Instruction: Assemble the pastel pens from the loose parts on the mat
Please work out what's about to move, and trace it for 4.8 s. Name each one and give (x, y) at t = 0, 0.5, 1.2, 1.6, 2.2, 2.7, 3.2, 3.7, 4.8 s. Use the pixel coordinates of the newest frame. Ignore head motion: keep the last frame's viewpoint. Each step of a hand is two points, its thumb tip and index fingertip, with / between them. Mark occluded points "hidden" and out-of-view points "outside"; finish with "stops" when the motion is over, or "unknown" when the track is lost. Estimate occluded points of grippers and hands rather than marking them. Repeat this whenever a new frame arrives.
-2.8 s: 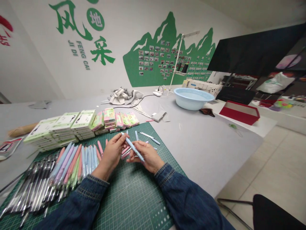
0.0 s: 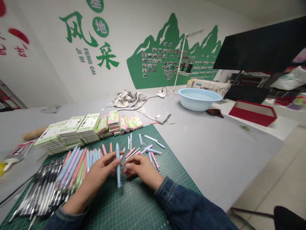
light blue pen: (118, 165) (112, 170) (119, 157) (119, 157) hidden hidden hidden hidden hidden
left hand: (122, 163)/(123, 154) (116, 164)/(119, 155) (119, 152)/(121, 152) (119, 152)/(120, 151) unknown
right hand: (124, 165)/(124, 165) (153, 143)/(151, 142) (129, 172)/(123, 161) (129, 171)/(123, 161) (146, 152)/(143, 143) (154, 154)/(151, 153) (154, 157)/(150, 157) (156, 148)/(152, 145) (161, 146)/(157, 143)

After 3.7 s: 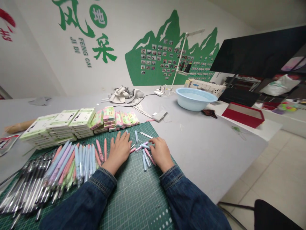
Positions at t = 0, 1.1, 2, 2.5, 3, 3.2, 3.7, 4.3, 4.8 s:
light blue pen barrel: (136, 135) (132, 134) (135, 139) (142, 141) (141, 140) (145, 139) (146, 138) (142, 142) (140, 144)
white pen refill: hidden hidden hidden hidden hidden (124, 139) (125, 136) (121, 129) (136, 132)
left hand: (131, 142)/(132, 135) (135, 137)/(135, 135) (138, 142)/(138, 141) (138, 142)/(138, 129) (130, 136)/(131, 128) (121, 139)/(122, 139) (127, 141)/(126, 141) (130, 132)/(129, 134) (140, 135)/(140, 137)
right hand: (152, 146)/(149, 142) (157, 143)/(154, 140) (147, 144)/(144, 140) (140, 149)/(139, 143) (142, 147)/(140, 143) (145, 144)/(144, 142) (145, 145)/(145, 140) (141, 149)/(141, 143) (141, 150)/(139, 143)

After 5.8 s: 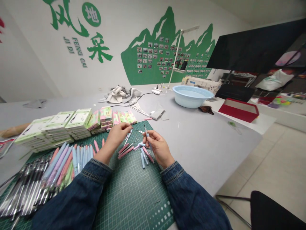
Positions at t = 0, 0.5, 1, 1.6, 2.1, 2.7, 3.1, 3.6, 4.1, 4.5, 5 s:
light blue pen barrel: (148, 139) (150, 137) (145, 140) (143, 140) (146, 141) (149, 142) (151, 142) (151, 141) (151, 142) (149, 144) (146, 147)
white pen refill: (146, 131) (147, 130) (142, 134) (141, 135) (143, 133) (146, 132) (149, 131) (148, 129) (149, 131) (146, 132) (145, 133)
light blue pen grip section: (142, 161) (142, 161) (142, 161) (142, 161) (142, 161) (142, 161) (142, 161) (142, 161) (143, 160) (138, 149) (130, 133)
left hand: (132, 128)/(134, 129) (139, 140)/(139, 142) (134, 127)/(135, 122) (138, 128)/(138, 126) (127, 132)/(127, 132) (121, 142)/(120, 143) (128, 136)/(127, 136) (128, 135)/(126, 135) (146, 162)/(141, 160) (143, 161)/(143, 161) (131, 134)/(129, 138)
right hand: (147, 138)/(145, 135) (148, 138)/(147, 133) (143, 139)/(140, 136) (142, 140)/(139, 138) (145, 139)/(142, 137) unknown

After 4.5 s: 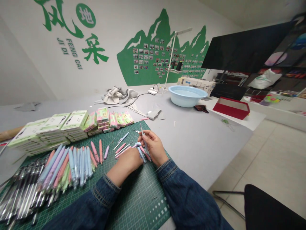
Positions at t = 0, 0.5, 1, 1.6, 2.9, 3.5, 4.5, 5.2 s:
light blue pen barrel: (145, 142) (143, 146) (143, 144) (143, 144) (140, 148) (137, 147) (136, 146) (135, 148)
light blue pen grip section: (134, 148) (126, 132) (126, 136) hidden hidden hidden hidden hidden
left hand: (140, 160)/(140, 160) (128, 134)/(126, 137) (127, 140)/(126, 142) (127, 132)/(126, 133) (134, 131)/(135, 128) (132, 133)/(134, 131) (133, 133)/(135, 127) (132, 135)/(134, 135)
right hand: (143, 137)/(141, 134) (142, 136)/(138, 136) (144, 136)/(140, 135) (143, 136)/(140, 135) (137, 139)/(136, 138) (135, 141)/(132, 143) (136, 141)/(132, 142) (135, 142)/(131, 147)

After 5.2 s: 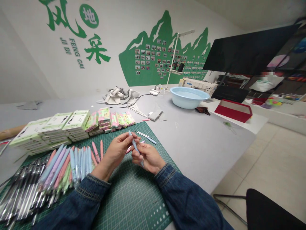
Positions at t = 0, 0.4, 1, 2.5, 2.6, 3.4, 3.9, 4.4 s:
light blue pen barrel: (137, 149) (132, 141) (130, 140) hidden hidden hidden hidden hidden
left hand: (134, 137)/(136, 136) (119, 132)/(119, 131) (120, 134)/(121, 132) (113, 145)/(112, 148) (121, 144)/(120, 147) (120, 141)/(123, 140) (135, 140)/(135, 141) (139, 142)/(137, 142)
right hand: (137, 144)/(133, 148) (141, 140)/(131, 138) (138, 144)/(131, 139) (150, 144)/(148, 142) (148, 148)/(146, 145) (149, 150)/(148, 148) (149, 151)/(148, 148) (142, 141)/(142, 142)

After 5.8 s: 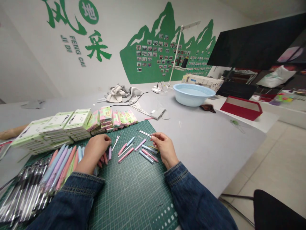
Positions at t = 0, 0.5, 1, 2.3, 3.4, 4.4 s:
left hand: (111, 142)/(110, 142) (137, 138)/(139, 136) (138, 135)/(139, 130) (135, 154)/(135, 154) (131, 157)/(129, 151) (117, 151)/(116, 145)
right hand: (152, 137)/(152, 136) (150, 138)/(151, 137) (145, 142)/(146, 140) (137, 151)/(141, 148) (133, 152)/(132, 153) (147, 137)/(144, 136)

